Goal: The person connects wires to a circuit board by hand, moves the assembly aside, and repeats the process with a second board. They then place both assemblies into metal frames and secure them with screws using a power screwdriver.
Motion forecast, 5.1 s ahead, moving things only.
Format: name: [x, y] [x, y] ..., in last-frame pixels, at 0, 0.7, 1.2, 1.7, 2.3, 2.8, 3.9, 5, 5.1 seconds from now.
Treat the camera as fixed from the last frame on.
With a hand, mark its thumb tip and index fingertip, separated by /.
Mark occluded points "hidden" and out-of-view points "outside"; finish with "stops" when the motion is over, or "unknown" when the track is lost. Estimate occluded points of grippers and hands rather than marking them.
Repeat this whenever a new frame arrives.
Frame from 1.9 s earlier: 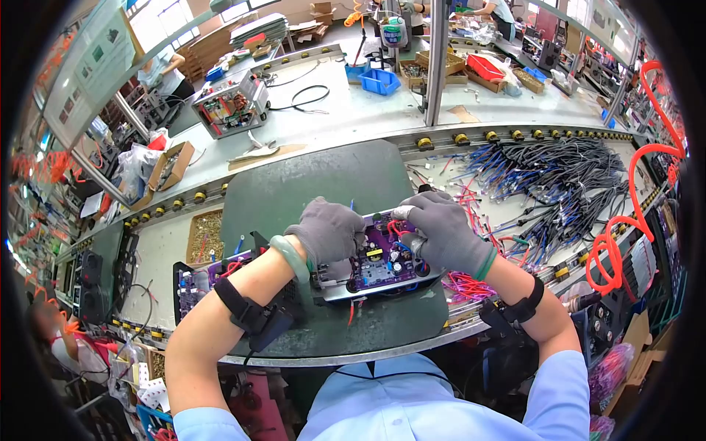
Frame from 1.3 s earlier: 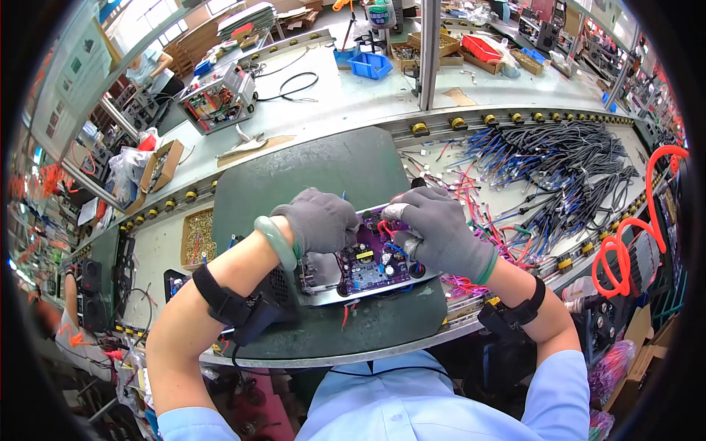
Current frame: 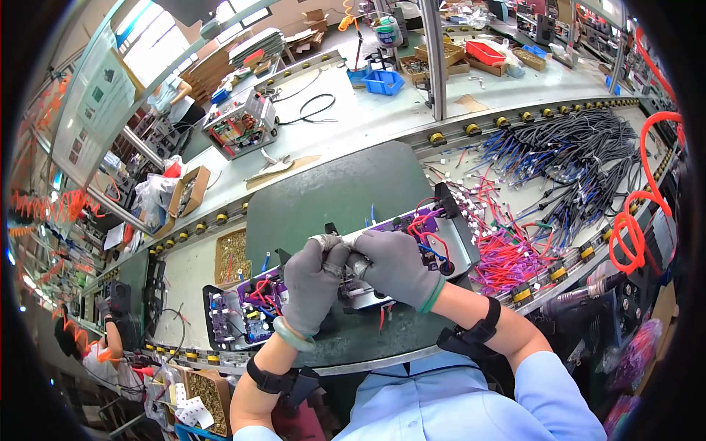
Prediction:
black metal chassis with purple circuit board: [252, 309] [252, 309] [252, 309] [252, 309] [252, 309] [271, 309] [264, 311] stops
black power cable with blue and brown leads: hidden hidden hidden hidden hidden hidden [307, 302] [306, 313] [302, 317]
left hand: [344, 248]/[338, 244] [340, 263]/[325, 267] [341, 262]/[327, 265] [210, 317]/[196, 306] [268, 277]/[256, 256] [238, 345]/[223, 330] [235, 358]/[215, 335] [298, 328]/[296, 321] [268, 346]/[274, 331]
right hand: [353, 258]/[355, 252] [362, 239]/[360, 237] [356, 241]/[353, 238] [418, 341]/[415, 334] [499, 236]/[502, 235] [541, 213]/[545, 208] [326, 311]/[307, 294] [326, 316]/[323, 307] [339, 318]/[317, 300]

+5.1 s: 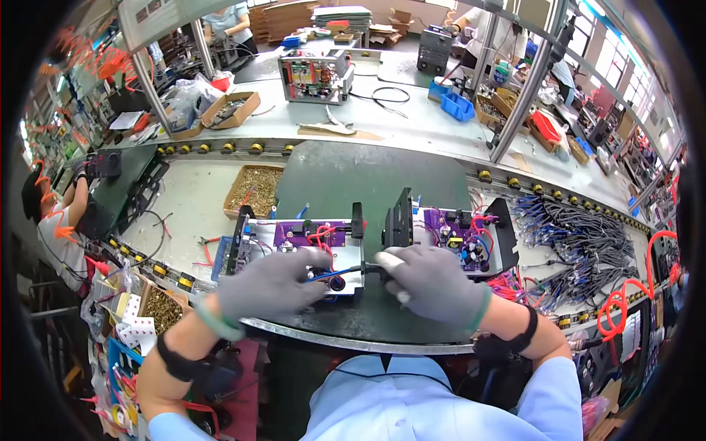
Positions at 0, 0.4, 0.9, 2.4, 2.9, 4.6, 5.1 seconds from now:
left hand: [322, 287]/[327, 274] [341, 220]/[347, 209] [334, 239]/[330, 233] [345, 234]/[342, 226] [336, 233]/[334, 232] [340, 248]/[329, 223] unknown
right hand: [400, 282]/[389, 257] [368, 218]/[356, 181] [356, 237]/[356, 224] [360, 235]/[363, 225] [375, 239]/[372, 226] [491, 213]/[496, 194] unknown

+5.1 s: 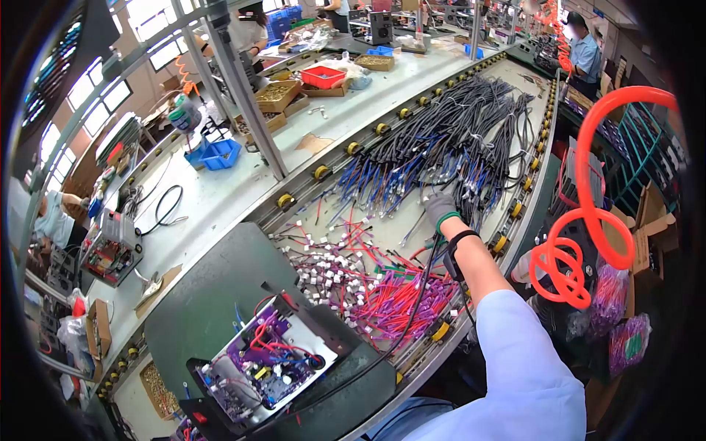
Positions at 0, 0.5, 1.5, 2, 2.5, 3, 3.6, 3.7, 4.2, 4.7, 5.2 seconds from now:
black metal chassis with purple circuit board: [265, 362] [265, 362] [265, 362] [252, 369] [257, 361] [266, 389] [266, 389] [266, 389] [266, 389] [263, 379] [259, 372]
black power cable with blue and brown leads: hidden hidden [322, 314] [329, 330] [332, 325] [327, 340] [317, 343] [321, 339] [323, 329] [322, 332] [324, 335]

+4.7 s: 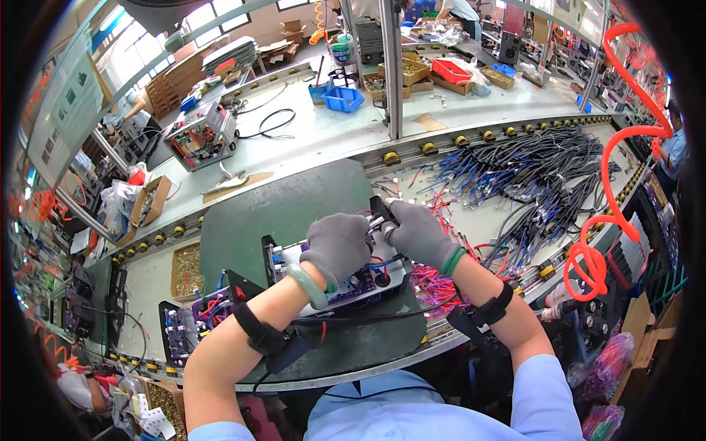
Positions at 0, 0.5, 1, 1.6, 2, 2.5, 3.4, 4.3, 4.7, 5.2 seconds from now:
black metal chassis with purple circuit board: [336, 270] [336, 263] [336, 262] [338, 272] [338, 266] [336, 265] [311, 252] [333, 274] [339, 267] [339, 267]
black metal chassis with purple circuit board: [207, 320] [207, 320] [207, 320] [207, 320] [207, 320] [207, 320] [207, 303] [224, 319] stops
black power cable with blue and brown leads: [397, 258] [401, 263] [402, 261] [404, 255] [399, 261] [396, 259] [405, 200] stops
left hand: [360, 242]/[358, 240] [360, 247]/[358, 244] [367, 244]/[361, 242] [372, 228]/[366, 226] [364, 234]/[355, 237] [357, 243]/[356, 236] [192, 328]/[191, 316] [180, 345]/[188, 341] [188, 341]/[179, 328] [207, 334]/[194, 315]
right hand: [387, 226]/[390, 217] [386, 225]/[389, 220] [387, 226]/[387, 215] [384, 227]/[384, 222] [389, 231]/[388, 208] [389, 231]/[387, 209] [324, 241]/[307, 215] [340, 240]/[338, 216] [351, 207]/[351, 177] [507, 240]/[512, 240]

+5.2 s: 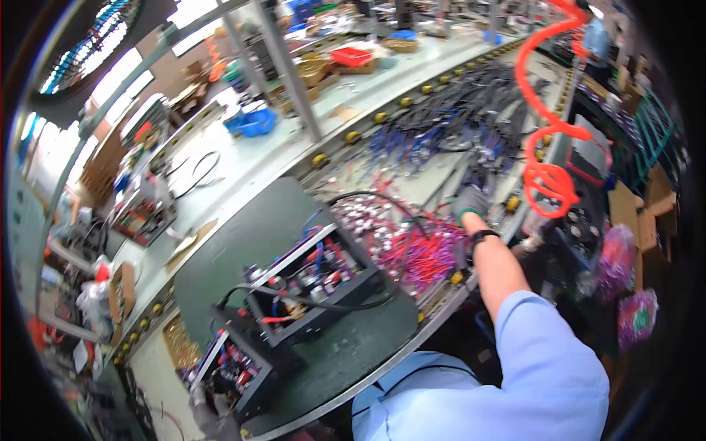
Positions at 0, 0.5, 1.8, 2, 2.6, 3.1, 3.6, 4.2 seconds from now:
green and red handled cutting pliers: hidden [433, 151] [315, 306] [301, 286] [297, 293] [247, 364] [241, 388] [240, 387]
left hand: [219, 396]/[200, 383] [300, 328]/[299, 313] [266, 285]/[268, 282] [261, 282]/[264, 282] [247, 285]/[251, 287] [194, 385]/[191, 381] [195, 393]/[195, 394] [209, 389]/[209, 387]
right hand: [461, 191]/[467, 190] [432, 161]/[429, 142] [342, 313]/[321, 293] [330, 291]/[310, 266] [329, 294]/[314, 280] [281, 357]/[249, 346] [265, 380]/[239, 368] [262, 381]/[234, 368]

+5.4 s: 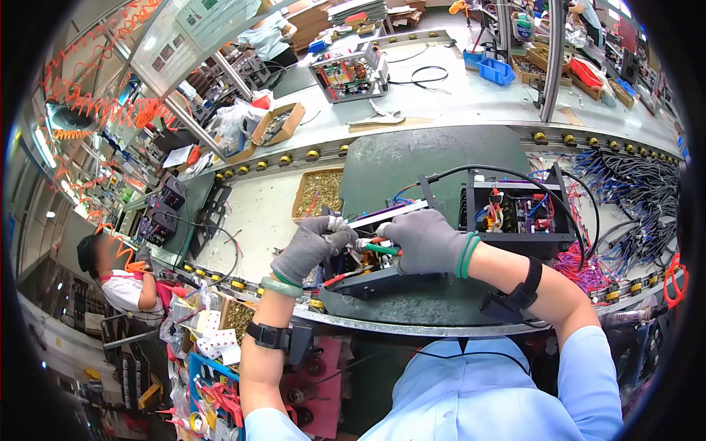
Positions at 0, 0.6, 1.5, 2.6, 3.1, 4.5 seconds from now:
green and red handled cutting pliers: [377, 247] [505, 283] hidden [572, 275] [572, 275] hidden
silver pneumatic screwdriver with orange coiled hose: hidden hidden hidden [617, 311] [535, 283] [544, 246]
left hand: [353, 234]/[355, 239] [267, 274]/[271, 276] [250, 332]/[241, 319] [216, 323]/[217, 321] [322, 315]/[328, 305] [395, 250]/[419, 249]
right hand: [404, 257]/[394, 239] [506, 301]/[513, 270] [567, 278]/[571, 259] [613, 311]/[615, 297] [514, 307]/[521, 271] [512, 268]/[470, 211]

